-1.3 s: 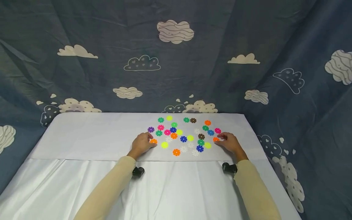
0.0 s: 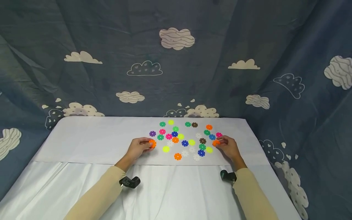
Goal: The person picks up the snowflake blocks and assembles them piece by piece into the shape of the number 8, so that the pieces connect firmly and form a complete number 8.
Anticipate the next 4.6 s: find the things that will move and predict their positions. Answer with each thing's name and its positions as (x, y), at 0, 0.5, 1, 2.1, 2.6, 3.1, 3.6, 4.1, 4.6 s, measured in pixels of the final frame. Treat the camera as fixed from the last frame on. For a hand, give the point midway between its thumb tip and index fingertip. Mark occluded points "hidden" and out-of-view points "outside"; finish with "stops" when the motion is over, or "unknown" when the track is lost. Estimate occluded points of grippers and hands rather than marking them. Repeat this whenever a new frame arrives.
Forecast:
orange snowflake block: (152, 144) (152, 145) (150, 143) (152, 145) (153, 148) (153, 152) (152, 150) stops
orange snowflake block: (216, 143) (182, 135) (159, 135) (155, 140) (156, 144) (156, 148) (155, 147) stops
orange snowflake block: (178, 156) (178, 156) (178, 156) (178, 156) (178, 156) (178, 156) (177, 157) (177, 156) (169, 145)
right hand: (221, 141) (187, 135) (165, 135) (162, 138) (162, 141) (163, 143) (182, 153) (181, 156) (174, 144)

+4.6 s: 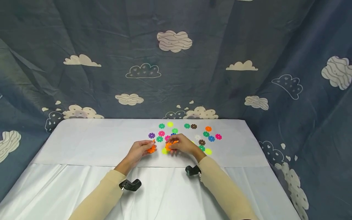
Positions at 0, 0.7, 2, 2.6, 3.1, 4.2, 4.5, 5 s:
orange snowflake block: (151, 150) (152, 151) (152, 152) (157, 158) (158, 162) stops
orange snowflake block: (154, 147) (154, 147) (155, 147) (157, 153) (157, 155) stops
orange snowflake block: (168, 147) (159, 138) (157, 141) (157, 146) (156, 149) stops
dark blue snowflake block: hidden hidden (185, 144) (185, 144) (185, 144) (184, 144) (182, 144) (168, 145)
left hand: (160, 142) (160, 143) (161, 144) (163, 152) (161, 151) (158, 150) stops
right hand: (173, 145) (163, 134) (163, 138) (164, 144) (163, 147) (188, 143) (186, 143) (173, 144)

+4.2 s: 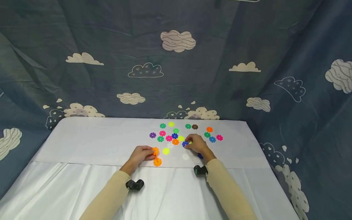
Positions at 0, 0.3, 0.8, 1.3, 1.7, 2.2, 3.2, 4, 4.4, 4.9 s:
dark blue snowflake block: (185, 144) (183, 144) (169, 145) (161, 145) (159, 146) (158, 147) stops
neon yellow snowflake block: (166, 151) (166, 151) (166, 151) (166, 151) (166, 151) (166, 151) (166, 151) (166, 151) (166, 153) (163, 143)
right hand: (189, 143) (187, 143) (174, 144) (166, 142) (164, 142) (163, 142) (161, 143) (168, 142) (170, 152) (168, 140)

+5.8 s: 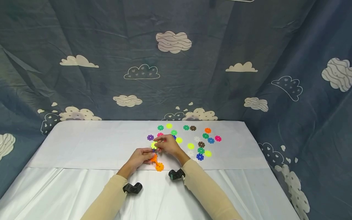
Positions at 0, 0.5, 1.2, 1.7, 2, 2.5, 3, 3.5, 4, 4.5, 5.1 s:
orange snowflake block: (159, 167) (157, 168) (166, 166) (167, 166) (167, 166) (167, 167) (169, 166) (168, 167) (168, 167) (168, 168) (172, 166)
orange snowflake block: (157, 163) (155, 163) (162, 165) (161, 165) (161, 164) (162, 165) (163, 165) (162, 166) (163, 164) (162, 166) (166, 166)
orange snowflake block: (154, 158) (152, 158) (156, 162) (156, 162) (156, 162) (157, 163) (158, 163) (157, 163) (158, 162) (157, 164) (161, 164)
dark blue snowflake block: (154, 152) (154, 151) (155, 157) (154, 156) (154, 156) (155, 157) (155, 157) (155, 158) (156, 157) (155, 159) (157, 161)
neon yellow snowflake block: (154, 145) (154, 147) (153, 150) (153, 151) (153, 151) (154, 151) (154, 152) (154, 152) (154, 152) (153, 154) (154, 156)
white snowflake block: hidden hidden hidden (184, 158) (182, 157) (162, 144) (156, 146) (155, 146) (154, 146) (154, 148) (154, 150)
right hand: (160, 143) (160, 144) (164, 146) (188, 158) (187, 156) (166, 144) (163, 142) (161, 144) stops

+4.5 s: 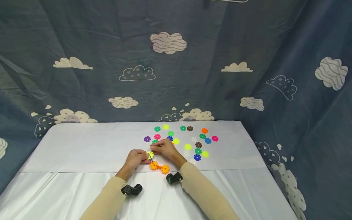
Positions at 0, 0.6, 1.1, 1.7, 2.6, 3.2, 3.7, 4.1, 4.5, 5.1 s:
orange snowflake block: (165, 169) (169, 167) (170, 165) (169, 165) (169, 164) (169, 165) (168, 167) (171, 165) (174, 162) (174, 161)
orange snowflake block: (159, 167) (163, 167) (165, 166) (164, 166) (164, 166) (164, 167) (162, 169) (165, 166) (169, 165) (169, 163)
orange snowflake block: (154, 166) (158, 166) (159, 166) (158, 166) (158, 166) (158, 167) (157, 168) (159, 167) (164, 166) (164, 166)
dark blue snowflake block: (152, 160) (154, 162) (155, 163) (154, 162) (154, 162) (154, 163) (152, 164) (155, 163) (158, 165) (158, 165)
neon yellow snowflake block: (150, 155) (151, 157) (151, 158) (150, 158) (150, 158) (150, 159) (149, 160) (151, 159) (153, 162) (153, 162)
white snowflake block: (151, 150) (151, 151) (151, 153) (151, 152) (150, 152) (150, 153) (149, 154) (150, 155) stops
white snowflake block: hidden hidden hidden (164, 150) (152, 146) (149, 147) (150, 147) (150, 148) (150, 152) (150, 151)
right hand: (156, 146) (157, 146) (161, 142) (170, 150) (158, 142) (155, 144) (156, 145) (156, 145) (157, 146) (189, 152)

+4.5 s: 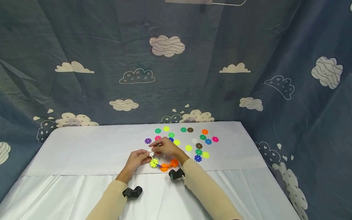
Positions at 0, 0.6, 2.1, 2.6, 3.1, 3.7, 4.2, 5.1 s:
white snowflake block: hidden (186, 154) (151, 144) (150, 145) stops
right hand: (157, 147) (189, 153) (156, 141) (155, 141) (155, 140) (157, 141) (156, 142) (155, 145)

